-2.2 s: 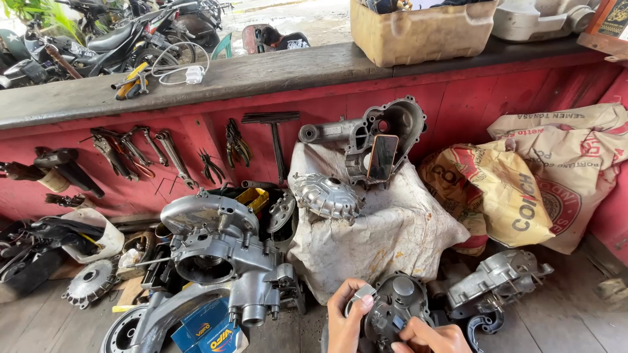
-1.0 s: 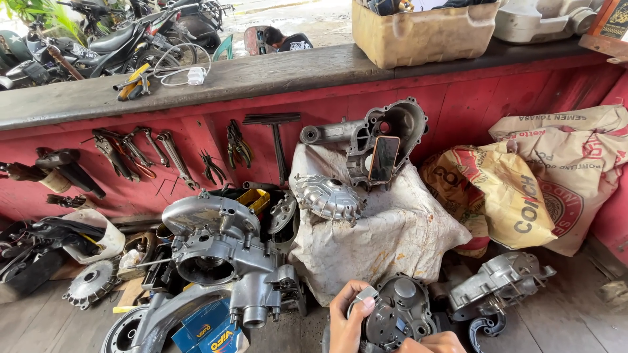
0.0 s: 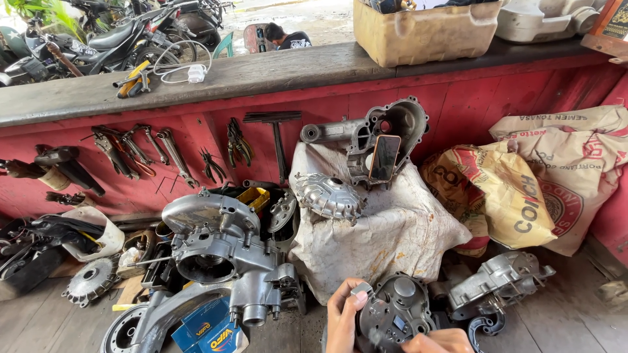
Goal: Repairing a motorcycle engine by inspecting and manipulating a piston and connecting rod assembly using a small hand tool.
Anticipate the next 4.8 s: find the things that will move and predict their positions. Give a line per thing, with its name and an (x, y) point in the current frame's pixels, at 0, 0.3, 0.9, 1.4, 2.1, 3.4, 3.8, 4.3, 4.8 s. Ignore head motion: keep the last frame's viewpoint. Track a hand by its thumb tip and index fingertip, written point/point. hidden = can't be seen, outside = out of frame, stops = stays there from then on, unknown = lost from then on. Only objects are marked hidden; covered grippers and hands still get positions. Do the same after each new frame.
left hand: (362, 298)/(368, 293) (365, 300)/(371, 295) (368, 301)/(373, 298) (369, 303)/(374, 299) (371, 304)/(374, 300) stops
right hand: (404, 349)/outside (400, 344)/(413, 347) (398, 343)/(414, 349) (404, 345)/outside (399, 346)/(411, 345) (407, 346)/outside (405, 348)/outside (405, 345)/outside (402, 343)/(409, 344)

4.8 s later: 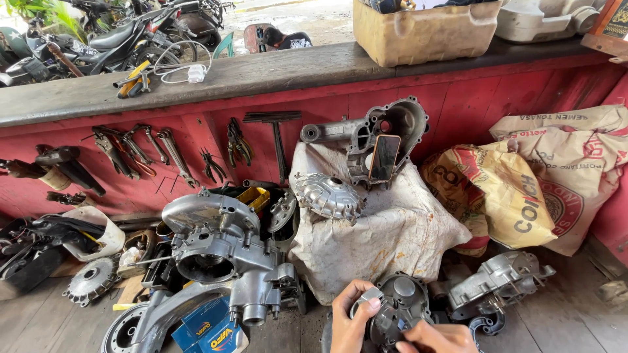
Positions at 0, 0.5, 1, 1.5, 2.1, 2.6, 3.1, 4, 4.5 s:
right hand: (402, 342)/(410, 342) (395, 345)/(411, 352) (400, 343)/(413, 344) (404, 340)/outside (405, 338)/(412, 340) (398, 346)/(411, 345) (404, 345)/outside (404, 343)/(396, 346) (399, 348)/(411, 348)

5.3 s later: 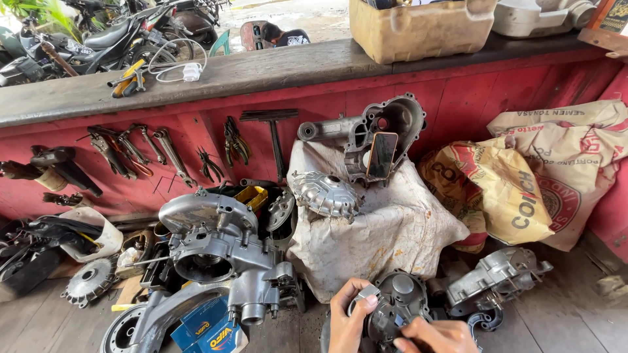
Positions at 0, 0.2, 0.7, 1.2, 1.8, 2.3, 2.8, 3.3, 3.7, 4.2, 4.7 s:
right hand: (402, 339)/(411, 340) (401, 340)/(403, 352) (399, 343)/(409, 342) (402, 342)/(396, 349) (401, 341)/(411, 342) (400, 342)/(412, 342) (397, 344)/(408, 345) (401, 342)/outside (401, 349)/outside (403, 344)/(413, 343) (406, 342)/(405, 350)

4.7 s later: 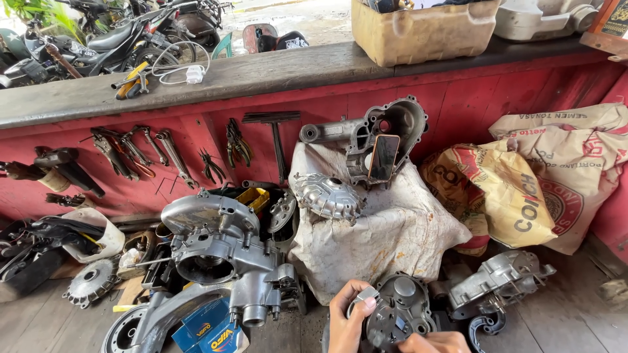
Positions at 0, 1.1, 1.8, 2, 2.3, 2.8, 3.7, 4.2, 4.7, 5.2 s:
right hand: (407, 343)/(406, 351) (403, 342)/(415, 343) (395, 349)/outside (405, 341)/(414, 342) (396, 350)/outside (404, 346)/(405, 352) (407, 344)/outside (406, 339)/(413, 339) (399, 347)/outside (407, 339)/(413, 341)

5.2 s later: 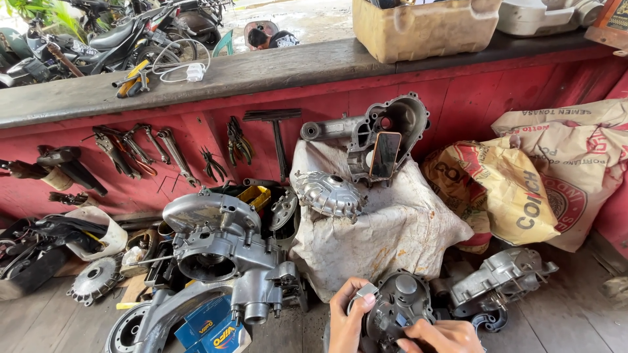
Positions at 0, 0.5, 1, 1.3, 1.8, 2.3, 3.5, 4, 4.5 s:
right hand: (407, 338)/(414, 339) (404, 338)/outside (409, 335)/(414, 337) (400, 340)/(412, 343) (398, 344)/(412, 348) (400, 343)/(412, 343) (401, 341)/(413, 342) (406, 343)/(407, 351) (401, 341)/(413, 344)

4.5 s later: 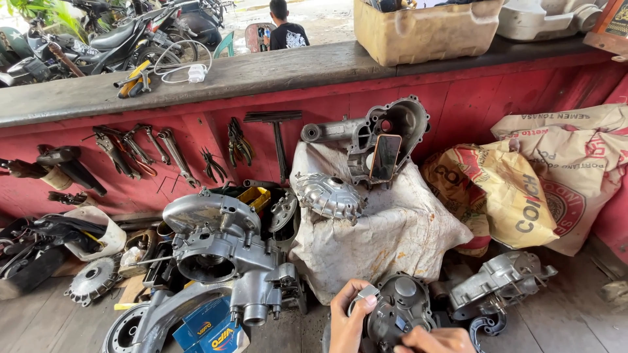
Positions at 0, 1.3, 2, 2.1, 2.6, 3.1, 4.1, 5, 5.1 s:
right hand: (400, 343)/(412, 346) (399, 344)/(412, 347) (399, 344)/(412, 348) (406, 346)/(408, 352) (405, 340)/(414, 342) (401, 341)/(413, 341) (419, 328)/(418, 315) (422, 333)/(419, 319) (425, 331)/(421, 316)

